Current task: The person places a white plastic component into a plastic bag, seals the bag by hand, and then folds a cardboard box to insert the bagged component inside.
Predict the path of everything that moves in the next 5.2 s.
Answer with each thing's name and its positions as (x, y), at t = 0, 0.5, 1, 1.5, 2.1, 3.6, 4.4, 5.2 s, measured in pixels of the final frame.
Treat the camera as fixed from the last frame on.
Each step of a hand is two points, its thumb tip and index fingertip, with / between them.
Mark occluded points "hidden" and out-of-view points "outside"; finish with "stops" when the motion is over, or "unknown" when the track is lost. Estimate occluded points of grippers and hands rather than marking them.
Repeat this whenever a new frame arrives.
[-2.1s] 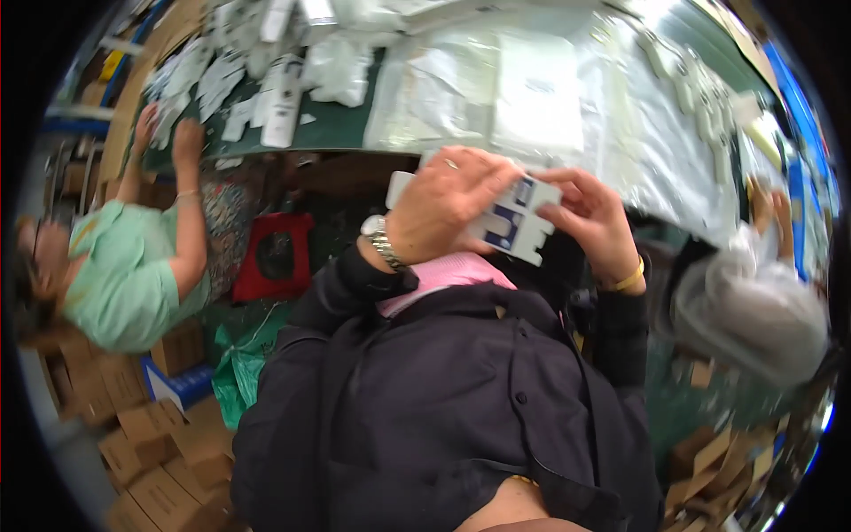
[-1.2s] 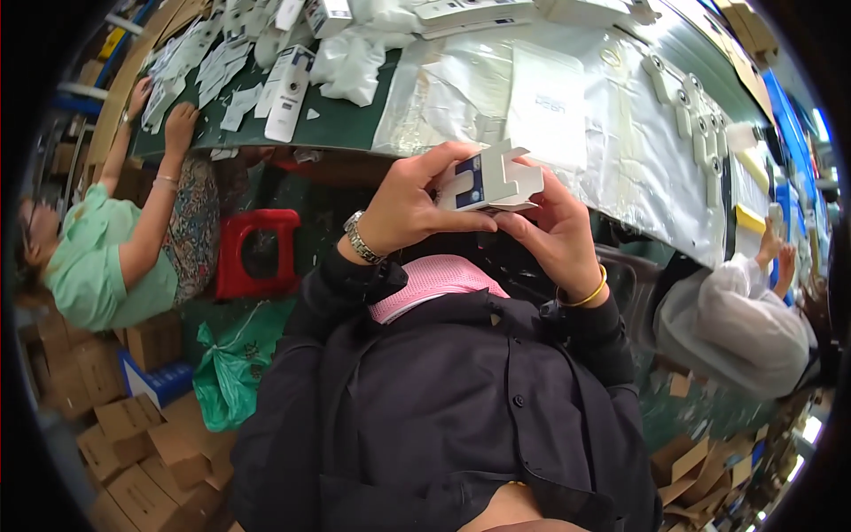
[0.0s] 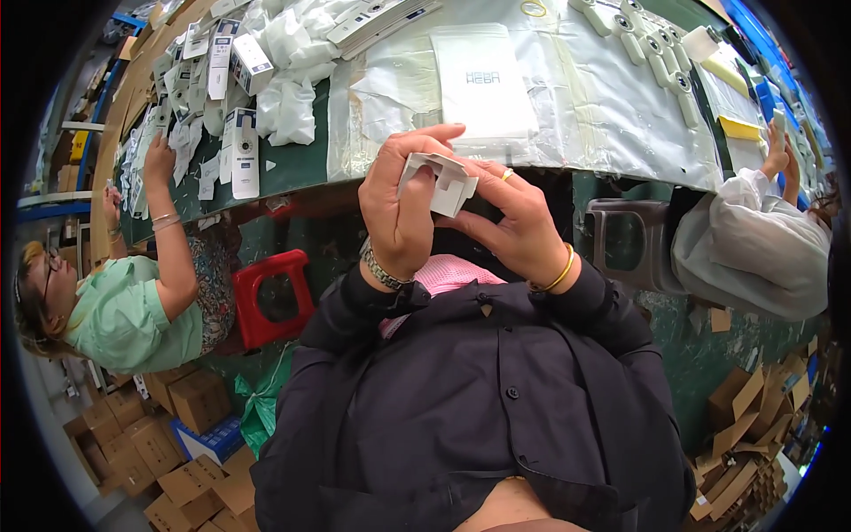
white and navy cardboard box: (440, 184) (466, 191) (469, 190) (454, 171) (451, 220) (461, 178) hidden hidden
left hand: (423, 171)/(438, 147) (449, 178)/(467, 145) (470, 212)/(474, 173) (482, 193)/(452, 135) (453, 221)/(468, 176) (449, 199)/(440, 139) (224, 85)/(219, 84) (442, 135)/(442, 126)
right hand: (457, 210)/(449, 163) (475, 185)/(467, 177) (491, 175)/(491, 171) (471, 193)/(473, 169) (479, 228)/(473, 208) (505, 176)/(501, 143) (566, 111)/(555, 106) (585, 79)/(586, 73)

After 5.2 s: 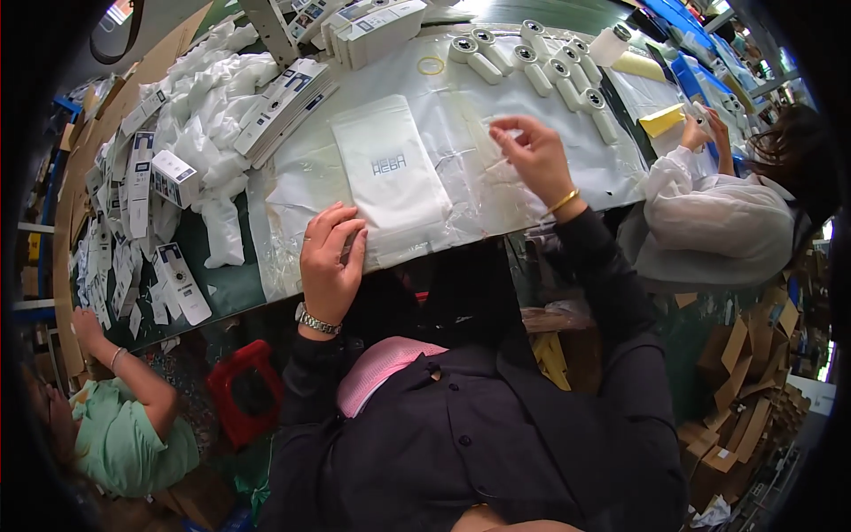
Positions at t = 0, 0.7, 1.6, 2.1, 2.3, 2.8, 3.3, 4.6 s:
white plastic handheld fan: (475, 59) (475, 71) (506, 174) (427, 222) (432, 225) (423, 258) (418, 264) (396, 214)
white plastic handheld fan: (493, 49) (497, 58) (501, 130) stops
frosted white plastic bag: (388, 165) (388, 165) (388, 165) (387, 165) (388, 165) (389, 163) (389, 175) (396, 201)
right hand: (492, 133)/(492, 124) (485, 89)/(502, 80) (481, 191)/(499, 161) (435, 249)/(434, 207) (438, 253)/(436, 211) (444, 284)/(425, 249) (424, 285)/(420, 226) (419, 220)/(430, 183)

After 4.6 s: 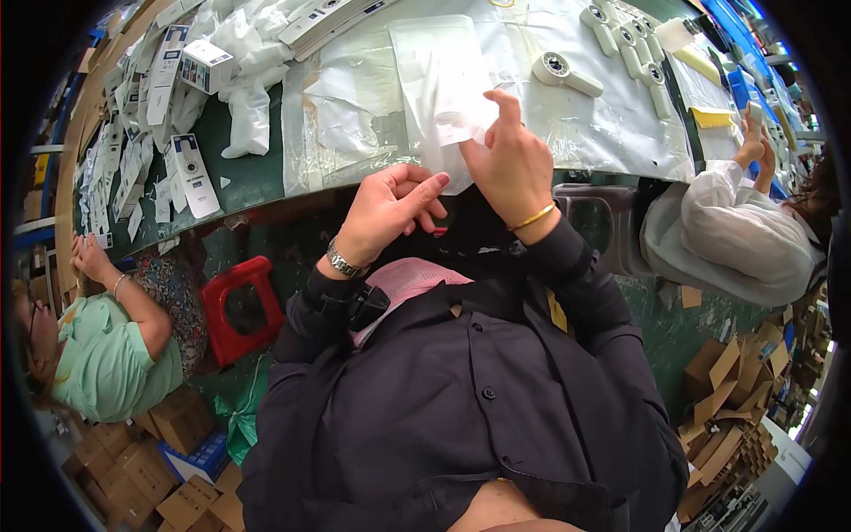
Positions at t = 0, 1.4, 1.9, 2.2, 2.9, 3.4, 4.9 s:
white plastic handheld fan: (449, 120) (429, 112) (432, 116) (431, 114) (433, 114) (429, 115) (421, 136)
frosted white plastic bag: (445, 113) (428, 139) (428, 127) (425, 133) (430, 126) (425, 134) (422, 129)
left hand: (434, 180)/(441, 193) (395, 179)/(396, 201) (404, 183)/(412, 204) (394, 173)/(401, 194) (406, 179)/(414, 201) (391, 174)/(400, 191) (402, 127)/(383, 125)
right hand: (467, 137)/(486, 102) (454, 194)/(461, 188) (411, 205)/(422, 191) (418, 221)/(430, 208) (416, 199)/(424, 185) (443, 217)/(456, 212) (452, 118)/(465, 128)

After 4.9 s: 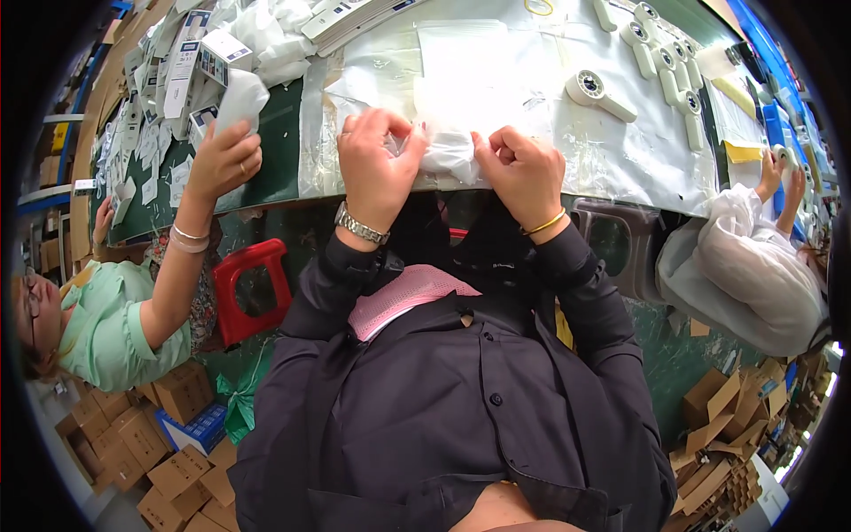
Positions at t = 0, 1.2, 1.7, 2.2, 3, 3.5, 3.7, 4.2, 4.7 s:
white plastic handheld fan: (597, 93) (594, 95) (544, 134) (495, 185) (482, 177) (469, 155) (468, 112) stops
frosted white plastic bag: (445, 146) (240, 131) stops
frosted white plastic bag: (465, 73) (465, 73) (471, 93) (473, 95) (471, 117) (458, 123) (457, 132) (460, 138) (461, 128)
left hand: (427, 138)/(406, 134) (291, 118)/(275, 110) (459, 161)/(459, 144) (457, 137)/(458, 131) (453, 148)/(458, 136) (450, 187)/(455, 193) (450, 196)/(454, 206) (432, 191)/(430, 209) (426, 178)/(429, 198)
right hand: (478, 134)/(491, 145) (563, 86)/(607, 87) (533, 157)/(555, 126) (498, 214)/(502, 175) (478, 206)/(487, 141) (469, 188)/(484, 138) (487, 136)/(498, 94) (501, 211)/(504, 193) (437, 203)/(444, 191)

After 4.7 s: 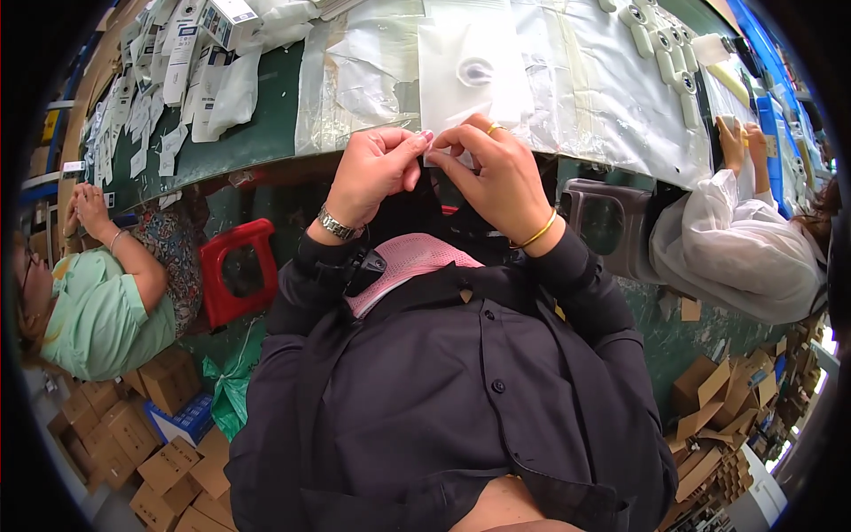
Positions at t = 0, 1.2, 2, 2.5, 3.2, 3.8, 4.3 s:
white plastic handheld fan: (472, 69) (474, 75) (459, 84) (456, 89) (454, 106) (453, 82) (292, 79)
frosted white plastic bag: (465, 82) (468, 82) (449, 105) (449, 105) (454, 104) (452, 79) (293, 77)
left hand: (427, 135)/(429, 156) (434, 139)/(436, 160) (380, 150)/(383, 141) (422, 135)/(443, 122) (432, 84)/(418, 96) (480, 94)/(449, 51) (294, 92)/(272, 68)
right hand: (438, 158)/(445, 146) (440, 160)/(450, 151) (563, 168)/(567, 153) (496, 144)/(476, 129) (488, 83)/(503, 105) (519, 76)/(529, 67) (529, 81)/(538, 72)

